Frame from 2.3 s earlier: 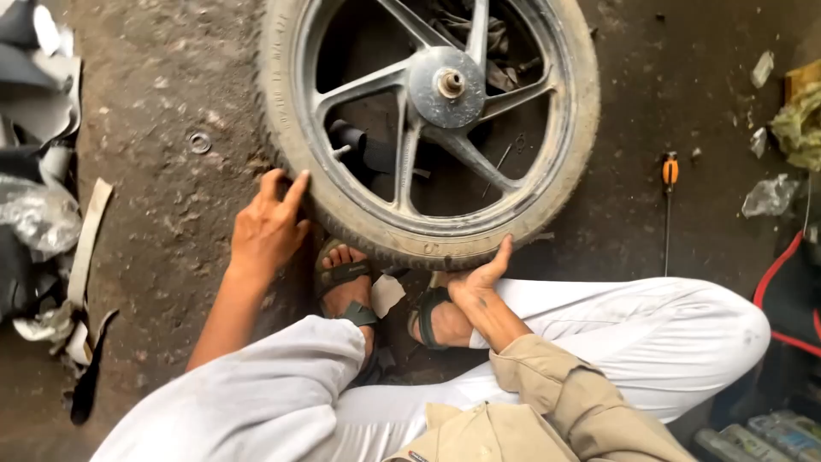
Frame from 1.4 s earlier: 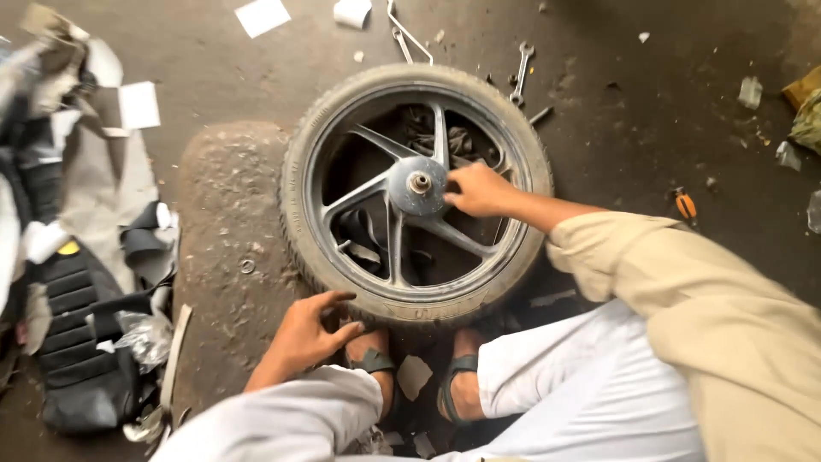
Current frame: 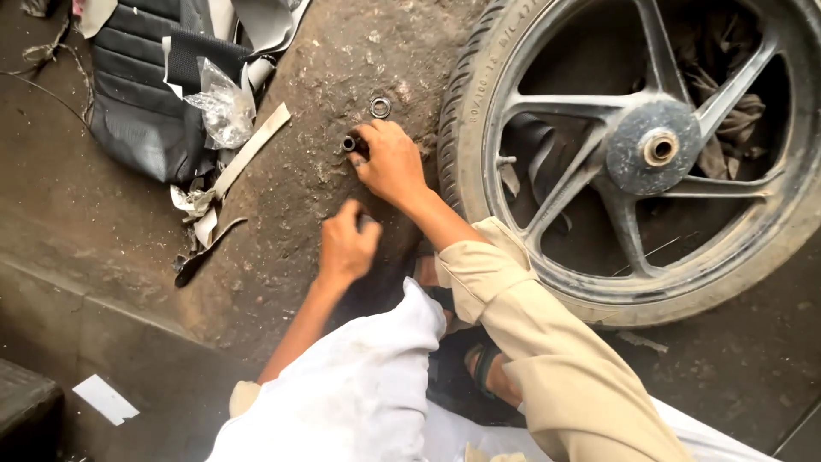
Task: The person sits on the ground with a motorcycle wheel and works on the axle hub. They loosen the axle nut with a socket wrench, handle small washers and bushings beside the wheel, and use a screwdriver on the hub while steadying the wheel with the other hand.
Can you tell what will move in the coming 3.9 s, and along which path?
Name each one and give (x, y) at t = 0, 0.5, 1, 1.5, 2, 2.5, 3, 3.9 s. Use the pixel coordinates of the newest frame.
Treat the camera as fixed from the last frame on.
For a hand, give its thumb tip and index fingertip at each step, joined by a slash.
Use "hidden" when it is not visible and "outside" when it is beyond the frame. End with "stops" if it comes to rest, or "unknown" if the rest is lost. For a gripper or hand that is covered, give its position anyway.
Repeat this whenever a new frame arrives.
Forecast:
short metal spacer bushing: (349, 144) (369, 163) stops
flat metal bracket: hidden (330, 168) (395, 198) stops
thin metal wire: (648, 254) (648, 254) (648, 254) (648, 254) (649, 234) (651, 211) (652, 184) (667, 183)
left hand: (376, 221)/(366, 218) (322, 159)/(300, 149) (449, 219)/(447, 199) (453, 233)/(453, 210) (446, 256)/(440, 236) (542, 268)/(542, 247) (651, 249)/(627, 270) (584, 282)/(580, 269)
right hand: (352, 157)/(355, 132) (464, 223)/(470, 195) (789, 326)/(791, 311) (735, 285)/(748, 275) (646, 254)/(647, 258) outside (686, 211)/(668, 209) (692, 199)/(702, 200)

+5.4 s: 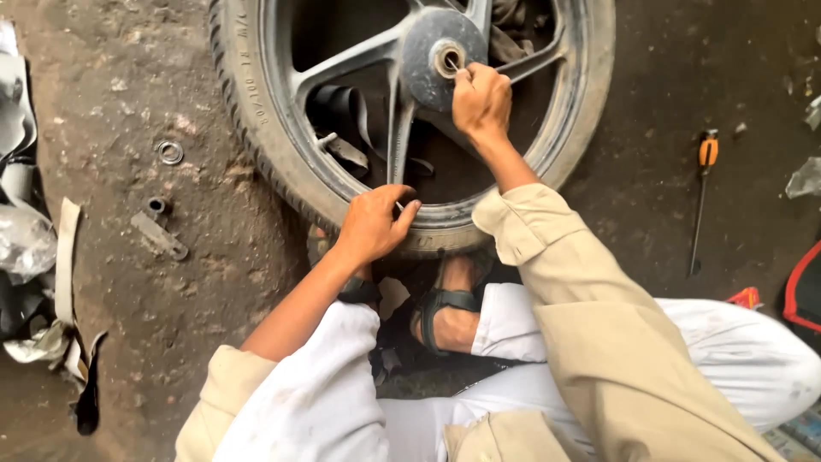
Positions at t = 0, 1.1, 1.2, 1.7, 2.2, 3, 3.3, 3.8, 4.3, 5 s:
motorcycle wheel with tire: (423, 67) (423, 67) (423, 67) (432, 53) (435, 44) stops
long orange-handled screwdriver: (702, 199) (702, 199) (702, 199) (702, 199) (650, 179) (691, 97) (566, 163) (539, 178) (513, 164) (517, 167)
thin metal wire: (457, 69) (459, 69) (457, 69) hidden hidden (606, 282) stops
left hand: (416, 203)/(411, 192) (417, 205)/(411, 188) (415, 204)/(409, 186) (368, 228)/(364, 212) unknown
right hand: (461, 70)/(463, 85) (465, 73)/(471, 74) (467, 70)/(474, 78) (624, 217)/(633, 213) (629, 193)/(653, 194) (757, 102)/(749, 88) (573, 172)/(573, 148) (551, 188)/(533, 177) (570, 217)/(563, 215) (531, 236)/(533, 208)

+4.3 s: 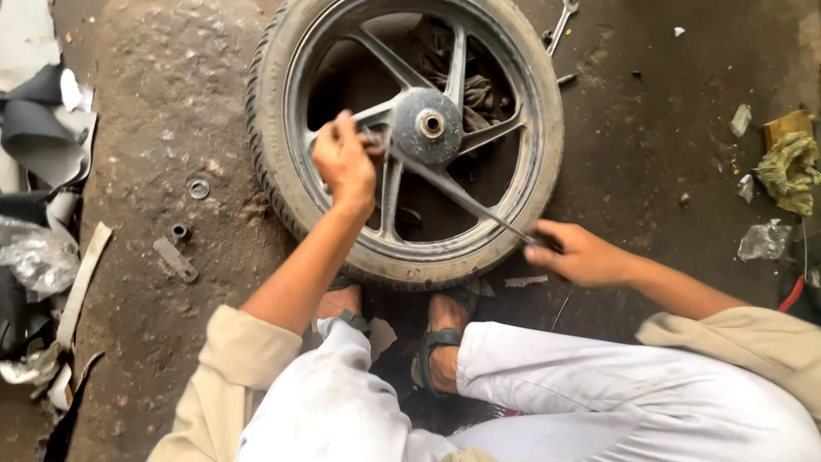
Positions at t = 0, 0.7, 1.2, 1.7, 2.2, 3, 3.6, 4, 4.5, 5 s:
motorcycle wheel with tire: (410, 131) (410, 131) (410, 131) (410, 131) (410, 131) (410, 131) (430, 165) (440, 168) (438, 158) (438, 158)
long orange-handled screwdriver: (477, 208) (484, 215) (497, 205) (482, 187) (462, 199) (493, 196) (532, 195) (532, 197) (536, 204) (469, 235)
left hand: (343, 107)/(357, 122) (460, 217)/(472, 169) (462, 207)/(471, 156) (455, 271)/(431, 222) (432, 284)/(431, 226) (421, 297)/(423, 248) (415, 334)/(408, 278) stops
right hand: (528, 249)/(524, 251) (498, 270)/(499, 247) (516, 243)/(510, 219) (494, 233)/(493, 207) (462, 252)/(466, 226) (515, 250)/(508, 223) (579, 229)/(558, 207) (574, 215)/(556, 196) (574, 230)/(560, 209) (472, 297)/(476, 266)

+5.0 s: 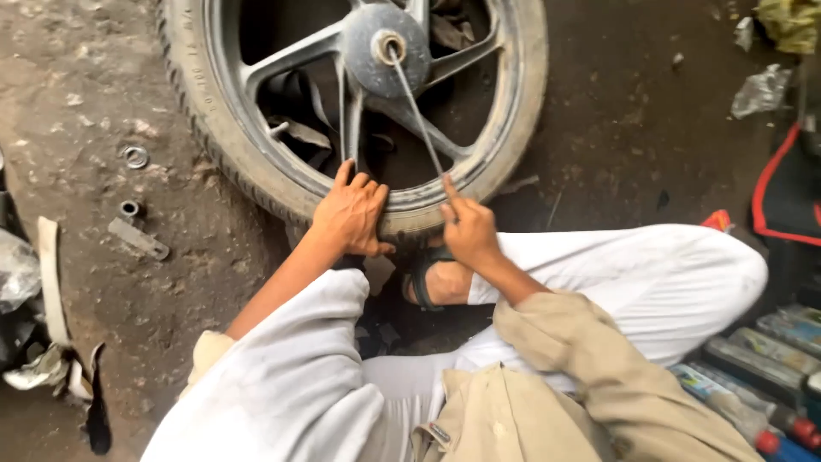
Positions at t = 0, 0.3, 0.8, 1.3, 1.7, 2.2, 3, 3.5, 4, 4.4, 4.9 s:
long orange-handled screwdriver: (430, 146) (438, 158) (491, 127) (506, 101) (487, 57) (487, 49) (487, 33) (487, 33) (476, 20) (483, 133) (486, 147)
black ring-shaped hub seal: (389, 47) (389, 47) (402, 53) hidden hidden hidden (373, 96) (321, 138) (306, 140) (299, 136) (297, 135)
left hand: (389, 260)/(377, 201) (390, 261)/(379, 203) (393, 259)/(381, 200) (405, 247)/(387, 196) (403, 229)/(391, 188) (375, 207)/(366, 178) (356, 166)/(333, 131) (372, 186)/(355, 151) (366, 186)/(344, 150) (349, 156)/(311, 152) (341, 149)/(308, 151)
right hand: (441, 214)/(442, 180) (455, 210)/(457, 176) (513, 157)/(513, 141) (524, 139)/(528, 129) (508, 91)/(516, 76) unknown

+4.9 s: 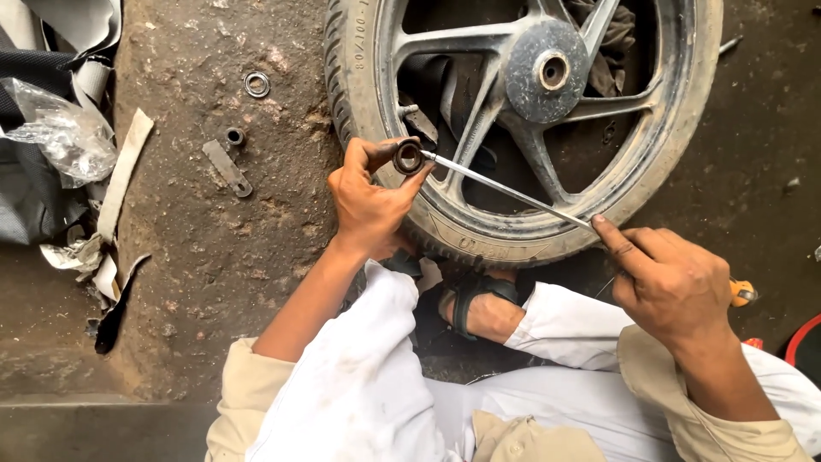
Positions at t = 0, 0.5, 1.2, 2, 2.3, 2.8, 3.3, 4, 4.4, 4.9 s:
long orange-handled screwdriver: (584, 225) (571, 242) (563, 243) (592, 245) (584, 247) (579, 247) (505, 255) (539, 240) (580, 224) (569, 229)
black ring-shaped hub seal: (409, 157) (421, 160) (423, 220) (420, 184) (423, 175) (418, 173) (393, 166) (394, 197) (400, 185) (398, 171)
left hand: (429, 163)/(394, 153) (436, 174)/(408, 151) (416, 239)/(438, 202) (424, 212)/(427, 160) (421, 193)/(438, 156) (400, 167)/(438, 157) (371, 147)/(401, 167) (397, 162)/(386, 206) (399, 158)/(400, 206) (388, 152)/(414, 165)
right hand: (623, 257)/(593, 219) (613, 279)/(582, 234) (626, 263)/(579, 228) (645, 278)/(610, 241) (635, 279)/(600, 242) (627, 282)/(593, 242) (543, 301)/(527, 253) (592, 267)/(555, 227) (631, 250)/(590, 220) (635, 261)/(580, 223)

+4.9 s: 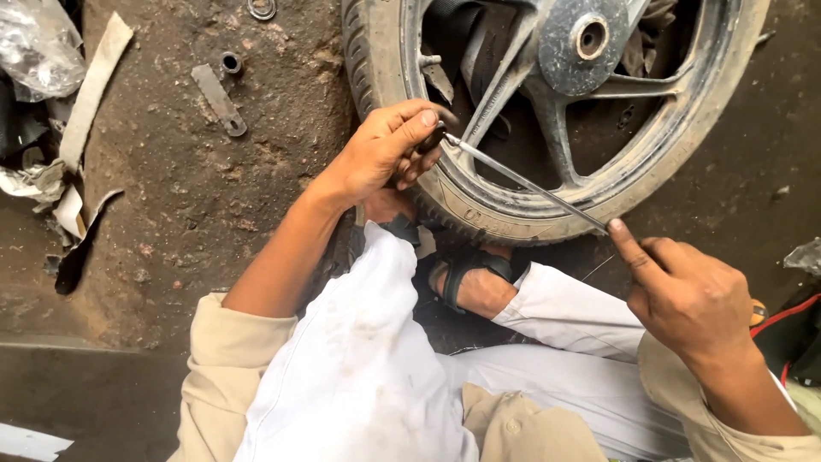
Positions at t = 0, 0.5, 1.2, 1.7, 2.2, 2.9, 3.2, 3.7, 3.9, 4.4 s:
long orange-handled screwdriver: (600, 226) (565, 234) (494, 270) (523, 234) (520, 219) (512, 250) (504, 284) (515, 302) (516, 305) (535, 280)
black ring-shaped hub seal: (432, 136) (429, 135) (424, 132) (368, 88) (277, 109) (320, 124) (376, 158) (400, 169) (405, 177) (403, 198)
left hand: (428, 112)/(449, 133) (439, 117)/(425, 131) (412, 110)/(441, 135) (389, 96)/(360, 55) (297, 117)/(267, 87) (289, 123)/(315, 110) (339, 120)/(394, 149) (376, 148)/(405, 143) (381, 155)/(406, 151) (398, 154)/(411, 189)
right hand: (655, 268)/(610, 221) (614, 284)/(577, 225) (525, 304)/(495, 281) (539, 277)/(515, 243) (531, 269)/(511, 236) (527, 288)/(520, 252) (529, 325)/(517, 280) (536, 344)/(518, 296) (535, 345)/(519, 294) (567, 329)/(541, 268)

